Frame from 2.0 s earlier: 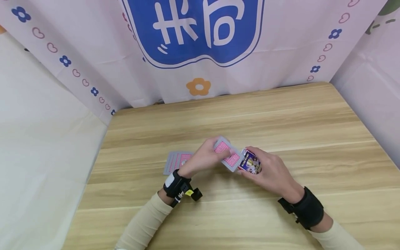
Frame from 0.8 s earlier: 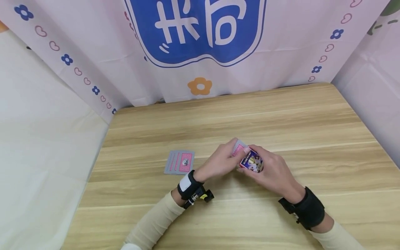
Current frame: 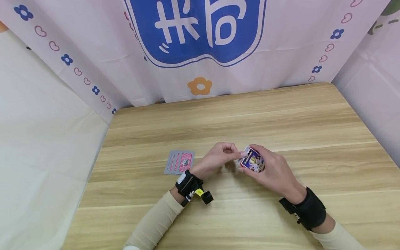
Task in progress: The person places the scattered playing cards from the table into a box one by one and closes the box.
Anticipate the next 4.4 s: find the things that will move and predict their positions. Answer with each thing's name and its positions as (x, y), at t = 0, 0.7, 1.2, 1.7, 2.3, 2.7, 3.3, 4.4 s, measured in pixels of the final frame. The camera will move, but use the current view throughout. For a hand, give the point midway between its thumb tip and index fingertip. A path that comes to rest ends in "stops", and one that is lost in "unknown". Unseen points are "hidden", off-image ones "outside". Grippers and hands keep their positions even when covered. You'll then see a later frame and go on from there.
pink-backed playing card: (186, 162) (185, 163) (197, 139) (227, 149) (233, 149) (239, 150) (243, 153) hidden
left hand: (236, 157) (191, 155) (197, 140) (226, 145) (232, 146) (237, 147) (233, 149) (213, 150)

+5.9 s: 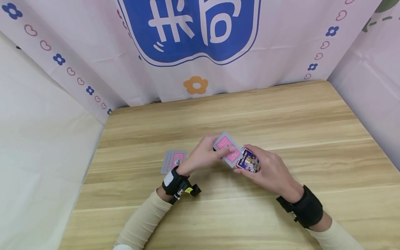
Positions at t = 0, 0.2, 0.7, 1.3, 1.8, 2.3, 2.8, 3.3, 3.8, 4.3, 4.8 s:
pink-backed playing card: (228, 150) (230, 148) (241, 152) (241, 153) hidden hidden hidden hidden hidden hidden hidden
pink-backed playing card: (178, 161) (178, 161) (178, 161) (178, 161) (178, 162) (217, 155) (212, 155) (227, 148) (237, 148) (244, 151) (245, 153)
left hand: (227, 148) (230, 147) (233, 147) (231, 154) (180, 153) (211, 151) (210, 155) (224, 146) (233, 144) (229, 144) (228, 148)

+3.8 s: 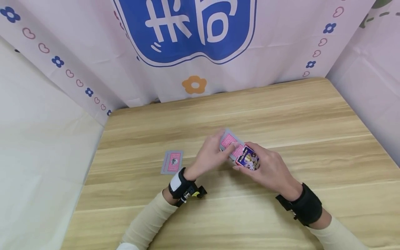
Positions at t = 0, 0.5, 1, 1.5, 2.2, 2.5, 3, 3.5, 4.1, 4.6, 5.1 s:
pink-backed playing card: (233, 146) (240, 149) (241, 151) (241, 152) hidden hidden hidden hidden hidden hidden hidden
pink-backed playing card: (174, 162) (174, 162) (174, 162) (174, 162) (174, 161) (206, 159) (231, 133) (233, 146) (235, 150) (244, 151) (247, 153)
left hand: (231, 143) (228, 143) (226, 146) (233, 154) (172, 149) (202, 155) (224, 135) (224, 144) (224, 147) (235, 150) (233, 156)

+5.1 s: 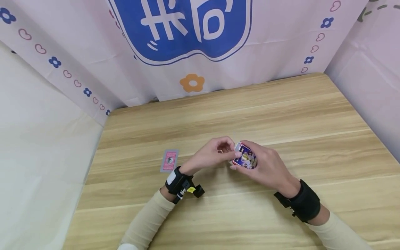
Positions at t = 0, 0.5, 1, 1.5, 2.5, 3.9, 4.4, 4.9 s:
purple playing card box: (246, 158) (244, 159) (242, 161) (242, 161) (244, 159) (250, 151) (251, 143) (222, 122)
pink-backed playing card: (169, 160) (172, 160) (174, 160) (217, 146) (230, 146) hidden hidden hidden
left hand: (230, 154) (208, 154) (173, 157) (214, 145) (226, 139) (240, 150) (244, 149) (203, 126)
right hand: (232, 156) (231, 158) (230, 160) (230, 159) (231, 158) (242, 149) (240, 135) (226, 114)

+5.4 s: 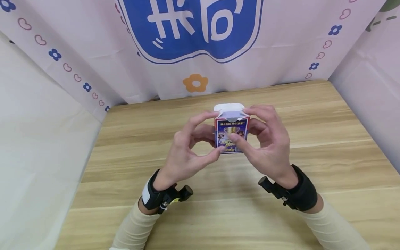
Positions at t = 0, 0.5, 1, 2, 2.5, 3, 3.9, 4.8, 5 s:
purple playing card box: (231, 134) (227, 142) (222, 139) (230, 138) (228, 138) (218, 137) stops
left hand: (214, 132) (214, 134) (213, 131) (234, 144) (230, 142) (222, 139) (224, 142) (219, 142) (219, 142)
right hand: (232, 124) (230, 128) (239, 120) (240, 117) (241, 116) (235, 120) (232, 125) (227, 128) (228, 128)

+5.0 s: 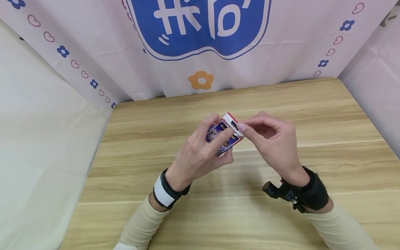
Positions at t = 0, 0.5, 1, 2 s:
right hand: (234, 126) (235, 127) (236, 124) (218, 142)

